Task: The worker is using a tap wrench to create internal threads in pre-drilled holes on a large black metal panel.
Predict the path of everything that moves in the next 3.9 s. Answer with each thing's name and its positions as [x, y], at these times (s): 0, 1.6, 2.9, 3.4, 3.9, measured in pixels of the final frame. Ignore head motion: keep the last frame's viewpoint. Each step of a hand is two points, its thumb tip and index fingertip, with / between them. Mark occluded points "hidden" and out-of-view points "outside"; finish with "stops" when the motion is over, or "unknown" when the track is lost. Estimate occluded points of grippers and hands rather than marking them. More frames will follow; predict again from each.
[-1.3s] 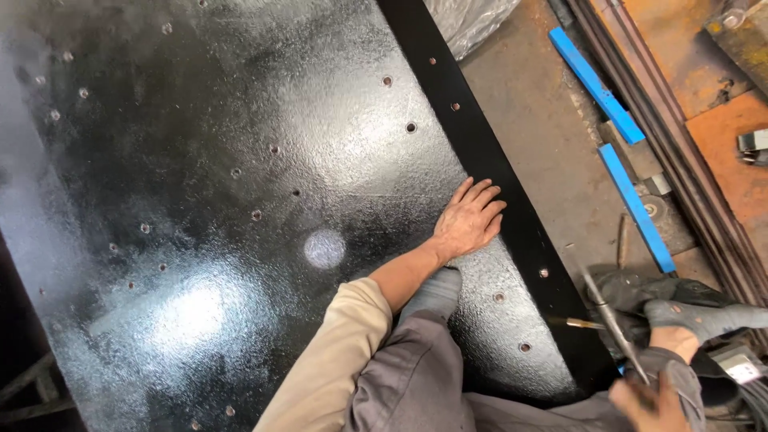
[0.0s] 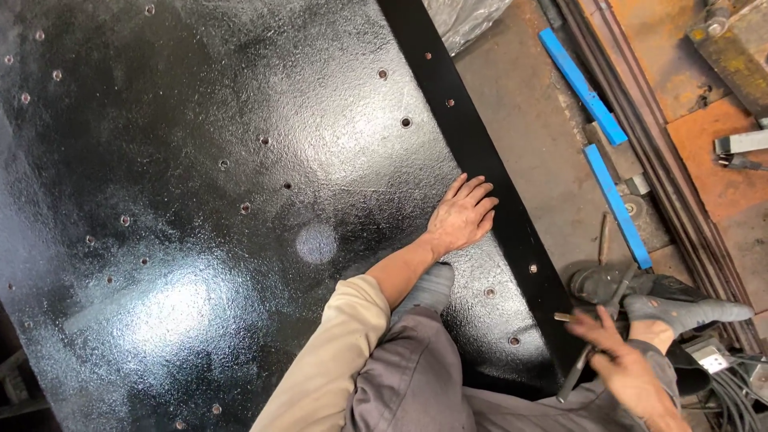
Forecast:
steel tap wrench with tap: [599, 332] [604, 338] [538, 328] [529, 332] [563, 326]
right hand: [595, 363]/[572, 331] [615, 352]/[594, 324] [531, 328]/[544, 338] [524, 337]/[534, 328] [543, 310]/[553, 316]

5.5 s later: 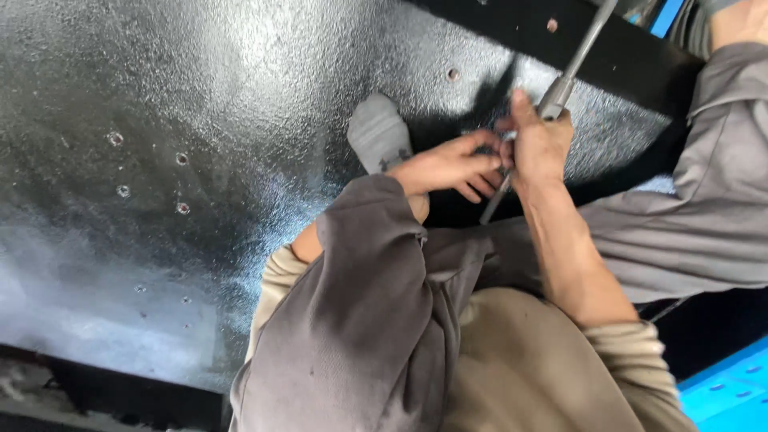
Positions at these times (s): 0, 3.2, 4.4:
steel tap wrench with tap: [550, 106] [497, 188] [524, 138]
left hand: [492, 150]/[499, 143] [360, 164]/[344, 120] [345, 123]/[330, 82]
right hand: [513, 88]/[522, 103] [451, 210]/[470, 207] [648, 116]/[643, 110]

